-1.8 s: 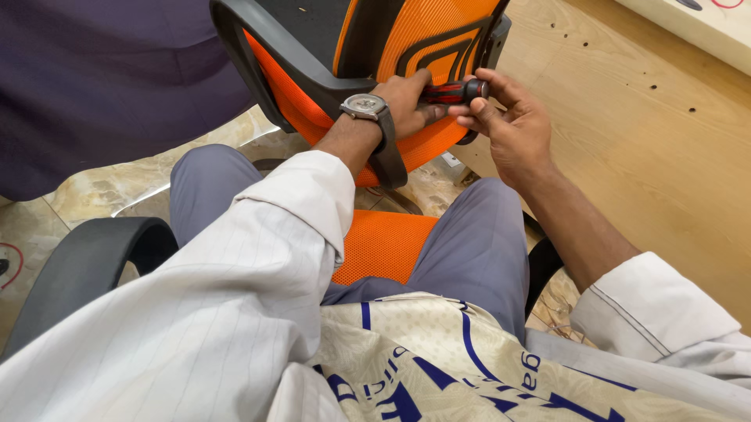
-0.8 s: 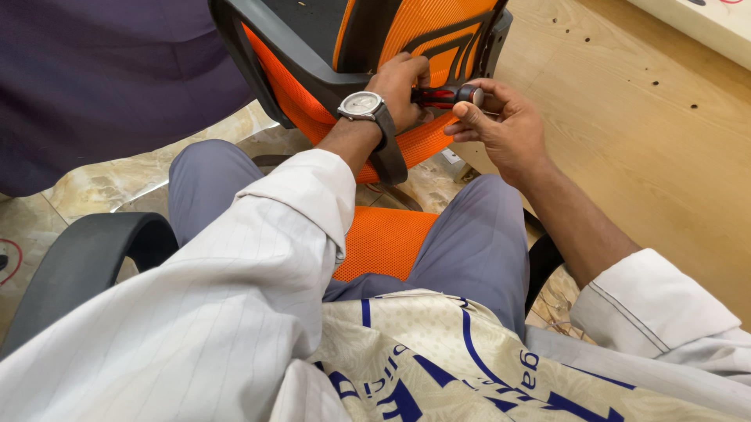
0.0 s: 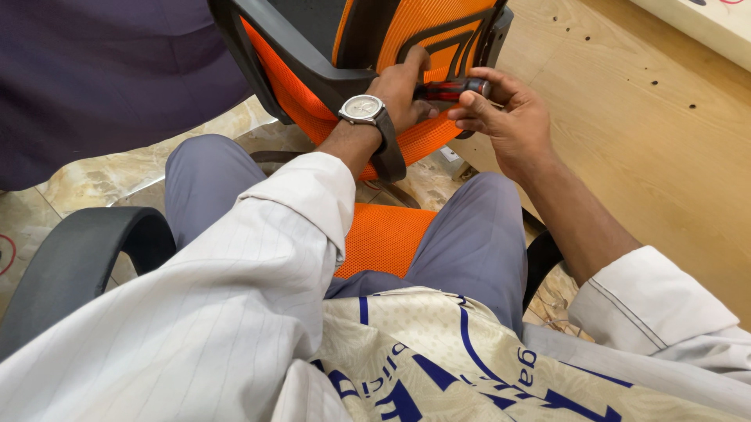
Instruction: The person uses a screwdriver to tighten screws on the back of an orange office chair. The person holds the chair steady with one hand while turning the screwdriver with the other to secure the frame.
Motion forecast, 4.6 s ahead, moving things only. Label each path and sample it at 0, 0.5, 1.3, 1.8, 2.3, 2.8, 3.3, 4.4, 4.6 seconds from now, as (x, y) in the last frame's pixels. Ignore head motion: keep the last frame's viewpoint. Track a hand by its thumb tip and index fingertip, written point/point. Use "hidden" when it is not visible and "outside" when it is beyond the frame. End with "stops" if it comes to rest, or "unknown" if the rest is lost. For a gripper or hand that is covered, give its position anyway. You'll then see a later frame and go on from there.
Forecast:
red and black screwdriver: (449, 90) (444, 91) (449, 91) (452, 73) (449, 93) stops
left hand: (432, 114)/(421, 70) (433, 115)/(418, 72) (437, 104)/(426, 85) (436, 87)/(423, 75) (442, 108)/(428, 83) (442, 107)/(435, 79) (433, 106)/(429, 83) (431, 110)/(427, 83) (432, 115)/(427, 84)
right hand: (468, 96)/(470, 73) (463, 103)/(465, 76) (482, 99)/(479, 63) (480, 95)/(478, 63) (477, 87)/(472, 71) (477, 87)/(480, 76) (485, 96)/(494, 76) (480, 99)/(472, 74) (483, 101)/(481, 74)

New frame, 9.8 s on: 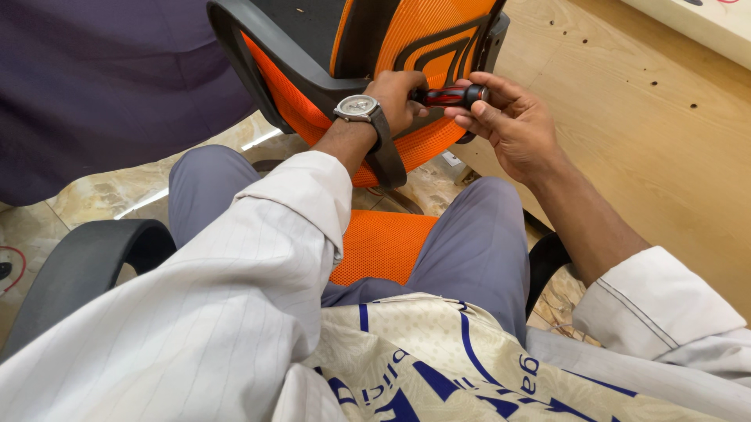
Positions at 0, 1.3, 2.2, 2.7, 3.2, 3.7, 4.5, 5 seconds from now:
left hand: (426, 108)/(427, 87) (423, 110)/(428, 88) (434, 117)/(421, 88) (432, 122)/(423, 94) (426, 118)/(421, 89) stops

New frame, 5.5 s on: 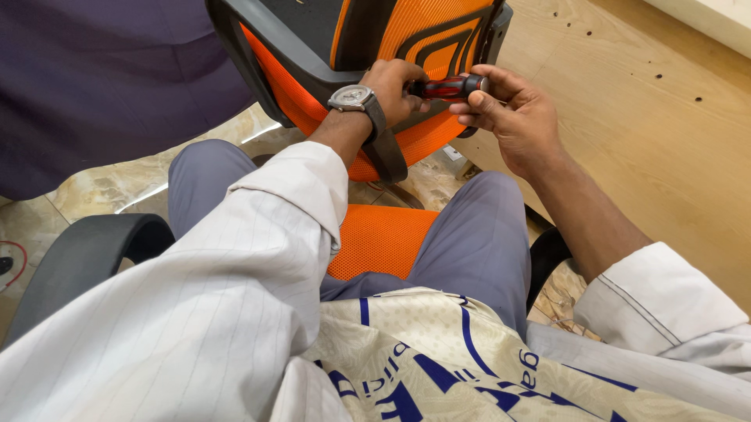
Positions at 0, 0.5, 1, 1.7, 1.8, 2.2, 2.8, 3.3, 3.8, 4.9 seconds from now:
right hand: (475, 92)/(472, 70) (470, 93)/(472, 75) (466, 99)/(470, 77) (477, 93)/(469, 74) (470, 95)/(470, 77) (476, 95)/(471, 72) (471, 91)/(472, 76) (465, 105)/(462, 80) (467, 97)/(467, 79) (468, 98)/(469, 75)

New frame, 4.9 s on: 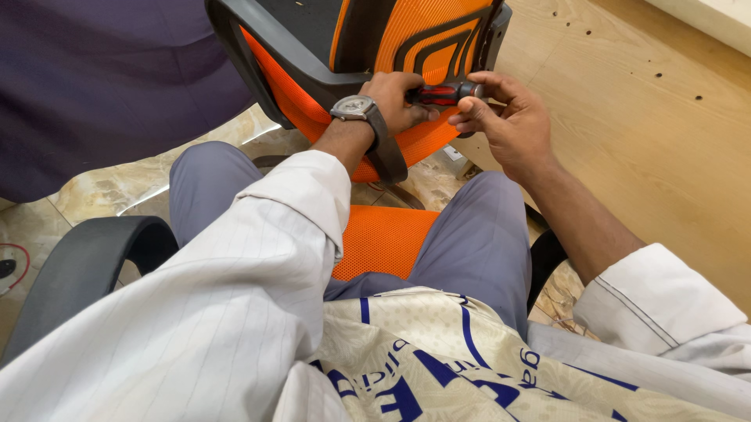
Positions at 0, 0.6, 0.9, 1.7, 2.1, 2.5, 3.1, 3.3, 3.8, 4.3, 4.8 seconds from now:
left hand: (435, 118)/(424, 89) (439, 122)/(420, 72) (437, 114)/(421, 84) (433, 114)/(418, 77) (430, 117)/(414, 79) (429, 111)/(421, 81) (422, 105)/(418, 82) (419, 111)/(415, 85) (426, 110)/(424, 88) stops

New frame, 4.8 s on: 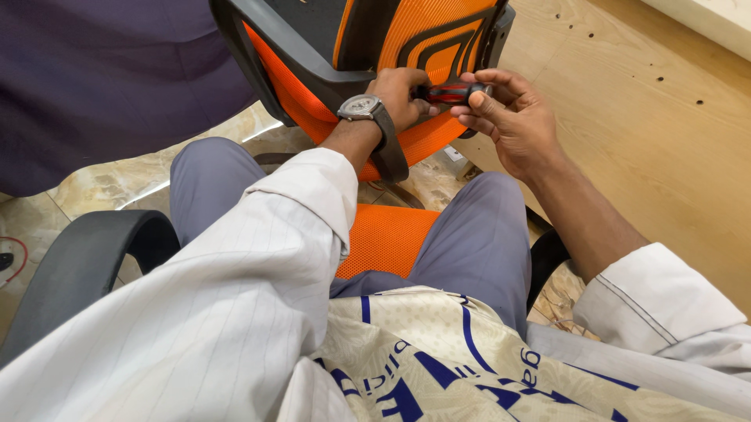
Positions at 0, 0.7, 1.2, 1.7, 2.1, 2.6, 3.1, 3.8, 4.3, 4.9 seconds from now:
right hand: (477, 95)/(474, 77) (488, 94)/(481, 73) (489, 95)/(485, 74) (485, 101)/(479, 72) (485, 100)/(485, 73) (480, 104)/(484, 79) (476, 111)/(481, 83) (481, 98)/(483, 80) (481, 99)/(477, 77) (479, 113)/(476, 81)

